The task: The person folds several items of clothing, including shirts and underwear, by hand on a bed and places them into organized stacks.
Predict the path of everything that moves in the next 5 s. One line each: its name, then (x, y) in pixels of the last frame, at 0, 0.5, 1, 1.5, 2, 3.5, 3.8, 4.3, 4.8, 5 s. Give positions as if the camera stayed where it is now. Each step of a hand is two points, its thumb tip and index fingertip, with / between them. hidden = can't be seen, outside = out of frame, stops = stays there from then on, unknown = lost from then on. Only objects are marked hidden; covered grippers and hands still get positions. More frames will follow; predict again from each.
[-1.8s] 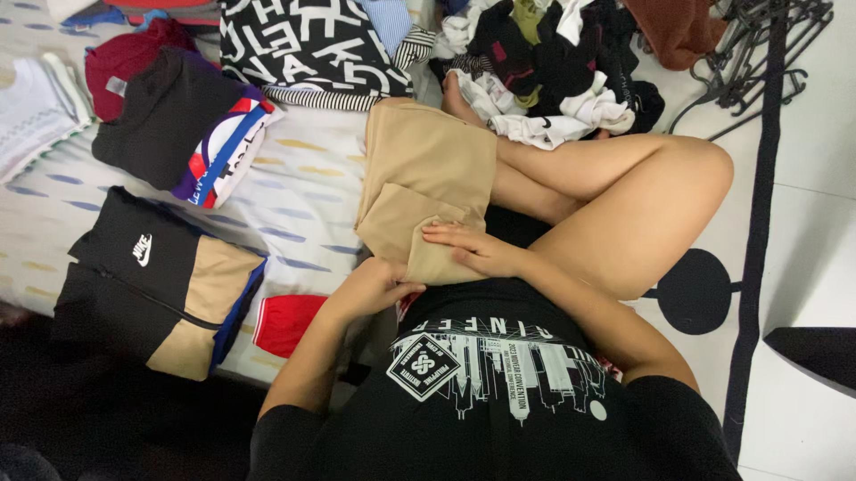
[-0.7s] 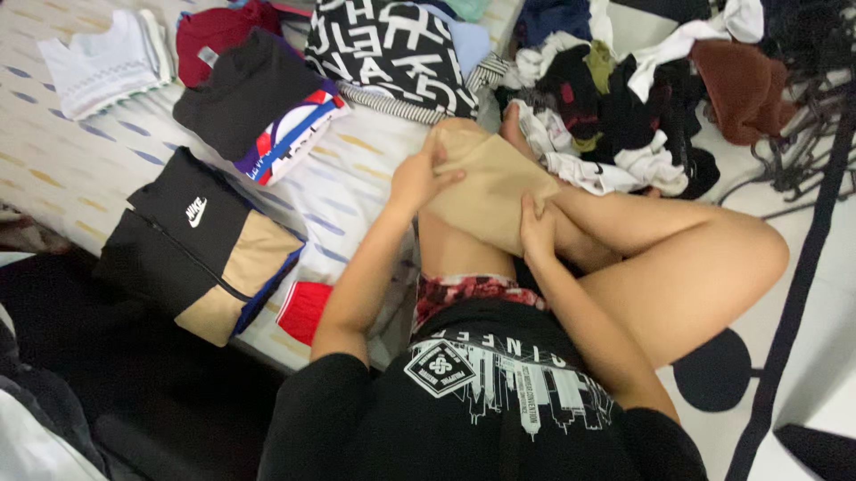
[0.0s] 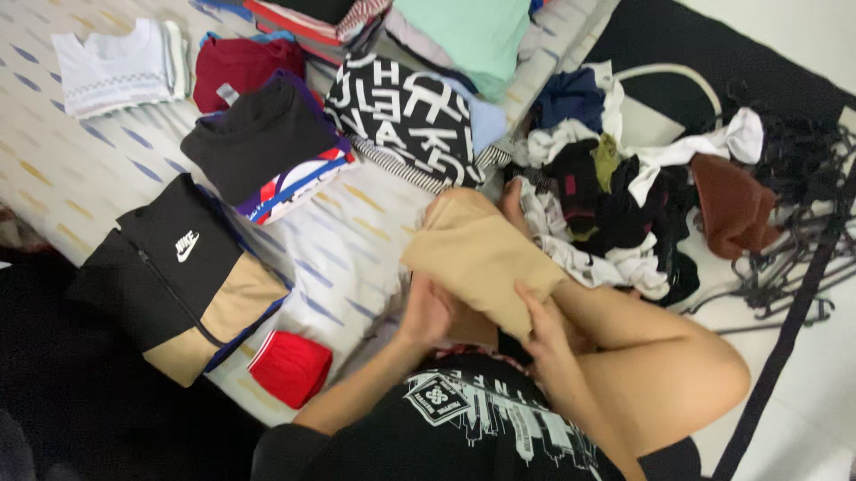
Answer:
beige folded garment: (481, 262) (497, 267) (469, 225) (394, 70) (136, 274) (181, 289) stops
olive green underwear: (606, 160) (606, 160) (606, 160) (606, 160) (606, 160) (606, 160) (606, 160) (606, 160) (606, 160) (587, 183)
left hand: (429, 275)/(439, 264) (499, 297)/(487, 271) (470, 259)/(451, 226) (383, 96)/(371, 72) (114, 320)/(100, 283) (188, 288)/(143, 289) (251, 235)/(215, 225) (564, 188)/(571, 182) (576, 208)/(589, 175) (580, 204)/(572, 184)
right hand: (519, 287)/(515, 275) (524, 298)/(520, 292) (554, 284)/(543, 274) (562, 287)/(560, 275) (548, 274)/(545, 260) (532, 259)/(527, 242) (585, 226)/(593, 213) (579, 242)/(582, 221) (568, 257)/(572, 229) (575, 222)/(588, 210)

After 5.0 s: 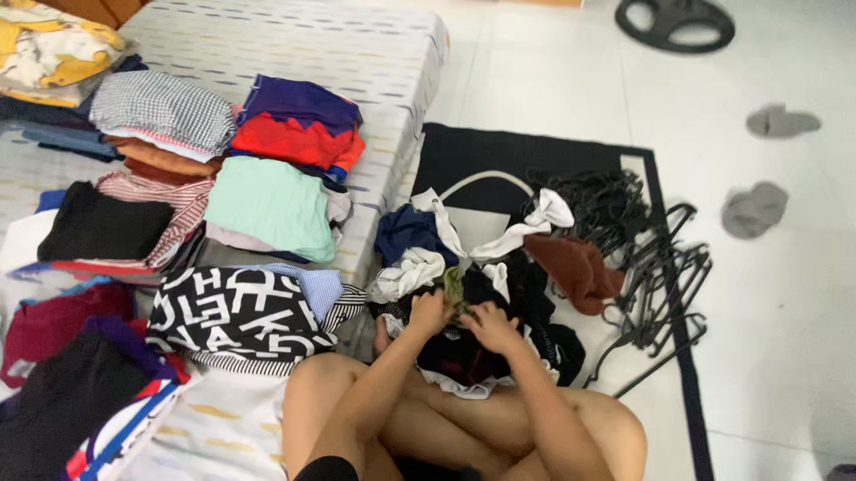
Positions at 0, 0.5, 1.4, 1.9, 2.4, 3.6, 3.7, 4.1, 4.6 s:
olive green underwear: (453, 287) (447, 340) outside outside outside (331, 459) (331, 479) outside outside
left hand: (457, 307)/(443, 292) (430, 319)/(440, 315) outside/(383, 463) outside outside (246, 434)/(250, 429) (232, 427)/(237, 423) outside outside
right hand: (459, 327)/(469, 308) (445, 353)/(446, 336) (541, 464)/(542, 459) outside (504, 470)/(476, 453) outside outside outside (568, 446)/(575, 445)

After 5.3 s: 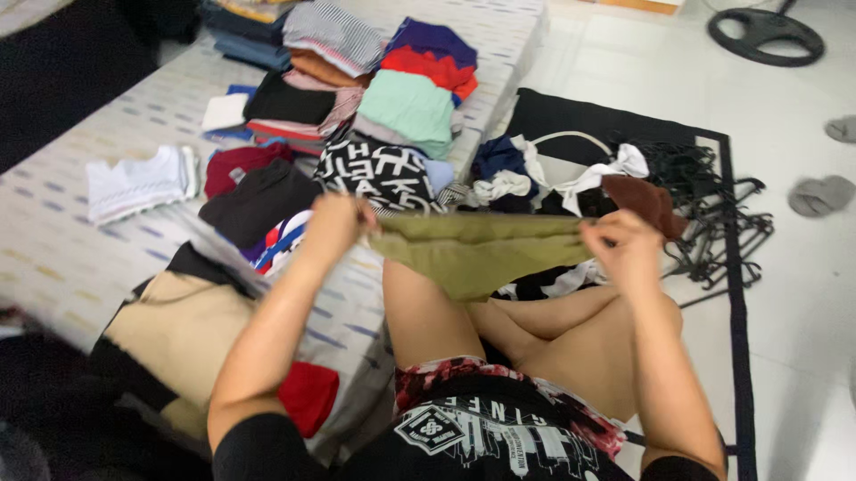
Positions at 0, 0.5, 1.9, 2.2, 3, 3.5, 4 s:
olive green underwear: (475, 250) (476, 293) (479, 270) (474, 297) (449, 306) (460, 287) (441, 259)
left hand: (370, 224)/(370, 223) (407, 254)/(416, 244) (377, 330)/(385, 289) (384, 310)/(381, 284) (310, 246)/(301, 251) (321, 262)/(319, 255) (326, 277)/(318, 261)
right hand: (587, 230)/(593, 232) (539, 312)/(535, 302) (571, 325)/(572, 316) (581, 316)/(582, 315) (613, 288)/(611, 289) (601, 268)/(598, 255) (572, 262)/(578, 252)

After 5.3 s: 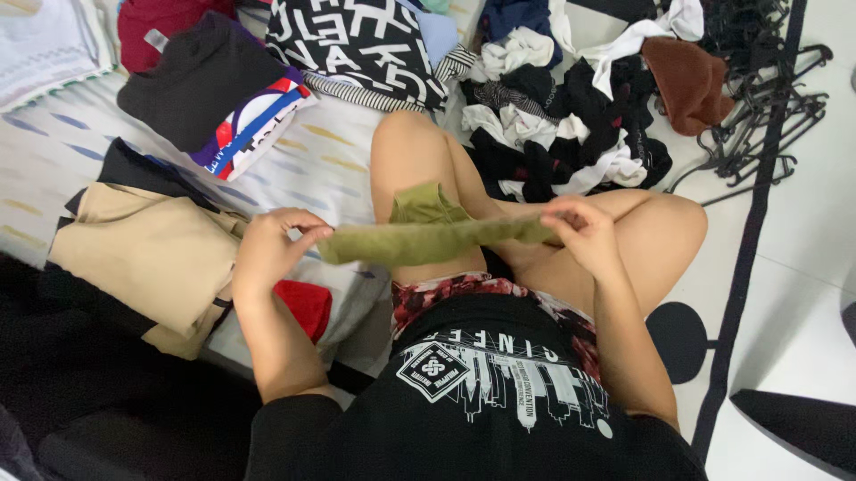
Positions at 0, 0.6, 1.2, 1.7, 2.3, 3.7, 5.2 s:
olive green underwear: (428, 234) (417, 207) (428, 196) (426, 202) (448, 207) (429, 179) (430, 177)
left hand: (327, 232)/(326, 226) (320, 210)/(314, 207) (437, 177)/(425, 152) (428, 174)/(421, 162) (416, 185)/(420, 161) (409, 238)/(429, 222) (402, 221)/(432, 199)
right hand: (547, 221)/(548, 213) (507, 151)/(507, 142) (452, 214)/(446, 224) (445, 215)/(449, 223) (489, 191)/(484, 170) (414, 183)/(414, 155) (462, 207)/(432, 181)

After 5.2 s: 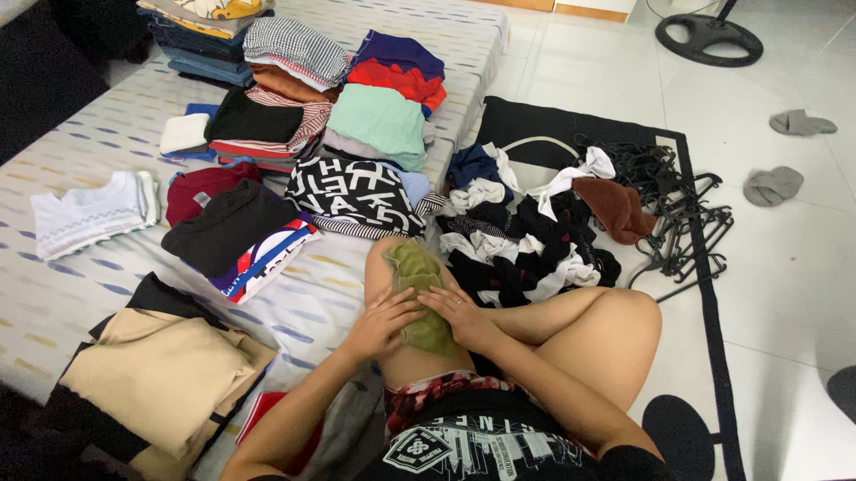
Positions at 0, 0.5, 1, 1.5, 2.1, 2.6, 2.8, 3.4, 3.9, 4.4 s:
olive green underwear: (420, 294) (414, 309) (410, 295) (413, 300) (357, 293) (346, 269) stops
red folded underwear: (270, 421) (270, 421) (270, 421) (270, 421) (270, 421) (270, 421) (270, 421) (273, 457) (310, 320) (316, 310)
left hand: (398, 335)/(423, 312) (389, 331)/(395, 310) (385, 297)/(381, 289) (385, 296)/(374, 299) (329, 288)/(325, 286) (327, 262)/(316, 257) (283, 347)/(272, 339) (270, 450)/(247, 452) (307, 317)/(283, 297) (487, 209)/(490, 204)
right hand: (450, 319)/(422, 297) (436, 359)/(418, 322) (428, 293)/(433, 264) (436, 274)/(443, 285) (493, 248)/(492, 262) (495, 265)/(495, 276) (499, 263)/(499, 271) (536, 242)/(537, 246) (556, 257)/(556, 260) (496, 220)/(512, 217)

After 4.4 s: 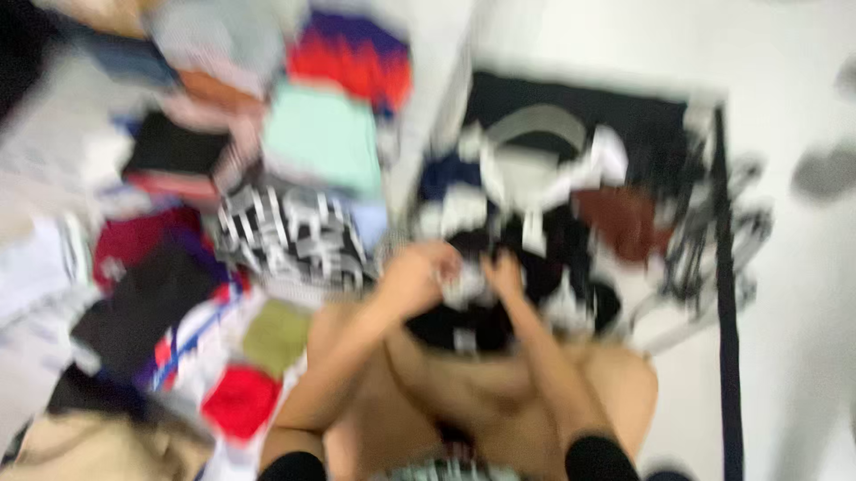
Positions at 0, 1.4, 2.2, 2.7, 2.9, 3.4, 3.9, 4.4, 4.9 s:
black Bench/Body underwear: hidden (468, 291) (426, 297) (375, 360) (363, 393) (376, 392) (360, 406) (385, 394) (379, 383)
left hand: (447, 274)/(451, 266) (415, 253)/(418, 258) (322, 288)/(315, 276) (258, 358)/(235, 352) (226, 406)/(199, 401) (307, 358)/(299, 350) (330, 413)/(345, 395) (331, 403)/(362, 382) (363, 465)/(384, 443)
right hand: (478, 249)/(498, 241) (521, 279)/(525, 286) (557, 251)/(554, 249) (496, 313)/(510, 315) (501, 330)/(513, 332) (443, 340)/(441, 334) (384, 449)/(371, 445) outside (429, 458)/(397, 430)

